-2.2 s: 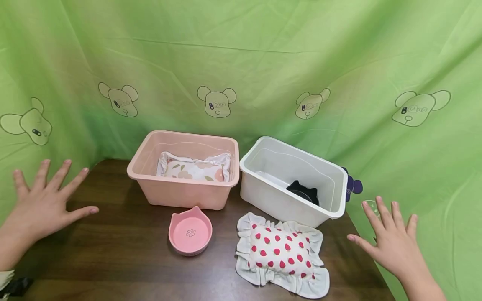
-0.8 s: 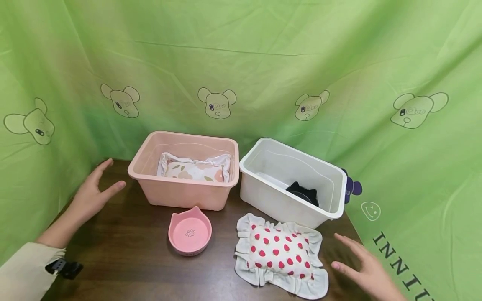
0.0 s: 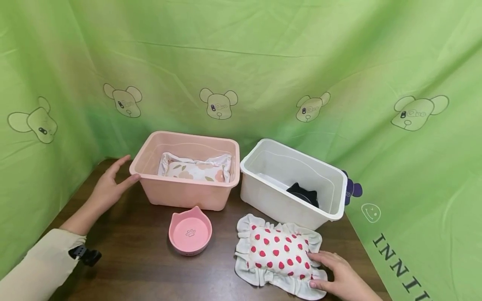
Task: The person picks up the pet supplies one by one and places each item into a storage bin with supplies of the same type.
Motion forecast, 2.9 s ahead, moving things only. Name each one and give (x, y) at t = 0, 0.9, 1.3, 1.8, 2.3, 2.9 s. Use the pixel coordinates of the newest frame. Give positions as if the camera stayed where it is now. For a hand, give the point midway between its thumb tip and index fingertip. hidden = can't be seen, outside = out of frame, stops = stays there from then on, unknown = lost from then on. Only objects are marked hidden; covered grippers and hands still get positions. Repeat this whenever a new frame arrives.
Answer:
white ruffled pillow with strawberry print: (280, 253) (277, 251) (276, 242) (276, 222) (270, 187) (245, 154)
right hand: (321, 269) (319, 261) (323, 252) (328, 229) (321, 192) (294, 154)

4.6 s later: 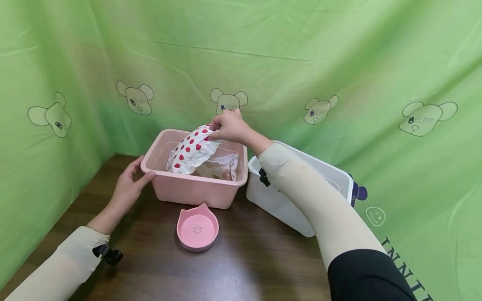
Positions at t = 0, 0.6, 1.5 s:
white ruffled pillow with strawberry print: (193, 150) (192, 155) (201, 165)
right hand: (223, 136) (219, 146) (228, 148)

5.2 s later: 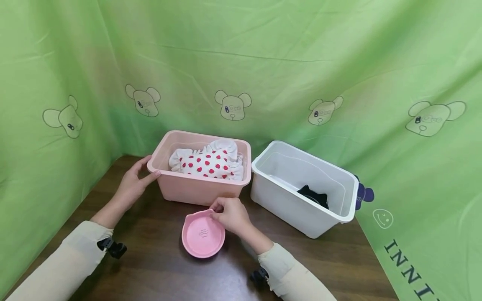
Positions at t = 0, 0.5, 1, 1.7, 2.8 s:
pink cat-ear pet bowl: (203, 234) (222, 231) (239, 222) (266, 193) (289, 163)
right hand: (224, 213) (235, 209) (250, 200) (279, 172) (303, 146)

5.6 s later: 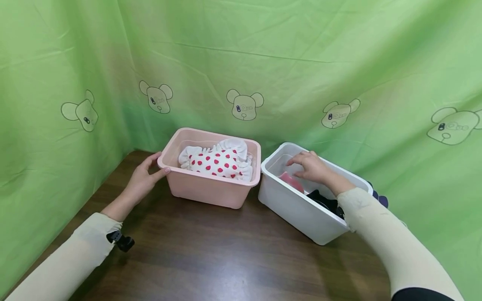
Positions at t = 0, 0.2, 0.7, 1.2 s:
right hand: (303, 170) (304, 167) (315, 158) (324, 155)

